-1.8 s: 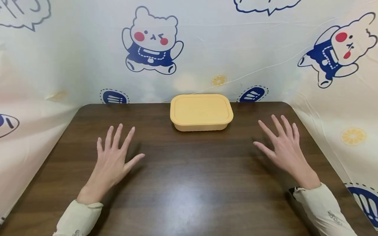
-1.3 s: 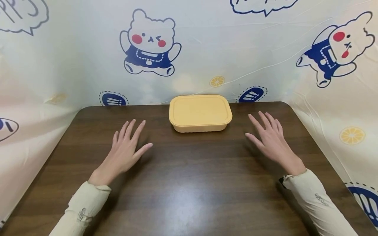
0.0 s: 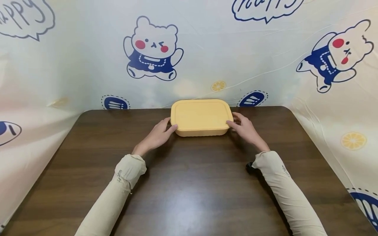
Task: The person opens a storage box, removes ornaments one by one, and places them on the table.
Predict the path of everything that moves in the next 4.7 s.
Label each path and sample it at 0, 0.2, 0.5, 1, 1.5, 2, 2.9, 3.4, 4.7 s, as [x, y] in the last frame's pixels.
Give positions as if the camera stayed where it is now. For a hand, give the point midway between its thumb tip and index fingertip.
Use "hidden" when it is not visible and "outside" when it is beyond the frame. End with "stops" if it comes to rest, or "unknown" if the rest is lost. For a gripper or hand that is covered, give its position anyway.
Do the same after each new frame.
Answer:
yellow box lid: [202, 115] [201, 115] [202, 115] [201, 113] [202, 110] [202, 115] [203, 154] [201, 161] [198, 160]
left hand: [169, 120] [169, 120] [169, 121] [169, 121] [168, 120] [166, 125] [162, 158] [162, 164] [160, 122]
right hand: [224, 116] [224, 118] [223, 119] [224, 116] [225, 113] [227, 117] [234, 155] [230, 162] [218, 120]

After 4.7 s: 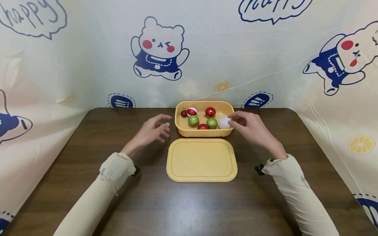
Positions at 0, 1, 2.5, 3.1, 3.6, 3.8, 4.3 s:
white ball ornament: [224, 123] [219, 123] [228, 115] [238, 113] [244, 116] [245, 119] [246, 122]
right hand: [222, 121] [216, 122] [224, 114] [234, 112] [242, 114] [242, 117] [243, 120]

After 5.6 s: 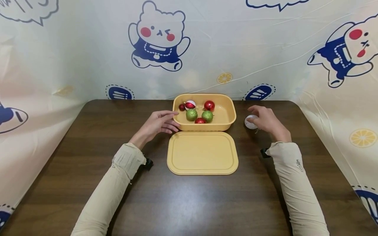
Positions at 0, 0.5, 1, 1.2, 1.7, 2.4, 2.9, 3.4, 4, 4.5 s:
green glitter ball ornament: [207, 116] [207, 116] [207, 116] [207, 116] [207, 116] [212, 117] [215, 115] [221, 112] [229, 114] [238, 116]
right hand: [243, 115] [239, 109] [221, 107] [213, 108] [201, 111] [202, 117] [205, 113] [211, 110] [219, 112] [229, 115]

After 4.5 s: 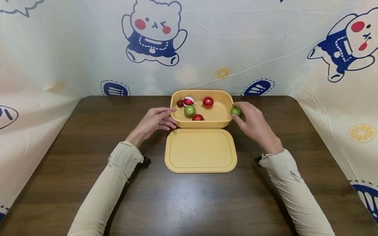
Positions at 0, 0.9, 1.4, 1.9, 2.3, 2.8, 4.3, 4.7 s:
green glitter ball ornament: [237, 113] [271, 112] [272, 118] [269, 119] stops
right hand: [227, 111] [264, 110] [265, 113] [261, 118] [260, 119] [264, 117] [190, 109] [190, 117]

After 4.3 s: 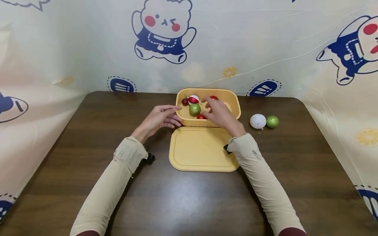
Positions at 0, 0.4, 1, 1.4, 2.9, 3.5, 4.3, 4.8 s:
shiny red ball ornament: [201, 117] [201, 117] [203, 115] [204, 111] [235, 106] [253, 111] [265, 124] [269, 132]
right hand: [196, 107] [196, 115] [196, 113] [197, 109] [230, 105] [249, 110] [260, 123] [265, 131]

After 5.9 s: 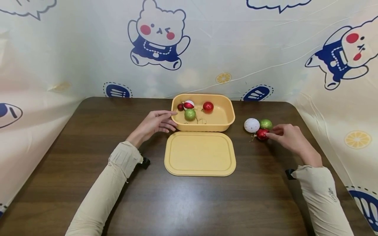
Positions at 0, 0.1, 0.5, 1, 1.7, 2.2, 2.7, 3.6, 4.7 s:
right hand: [264, 133] [265, 131] [264, 128] [249, 122] [220, 110] [200, 116] [199, 123] [202, 119] [186, 122]

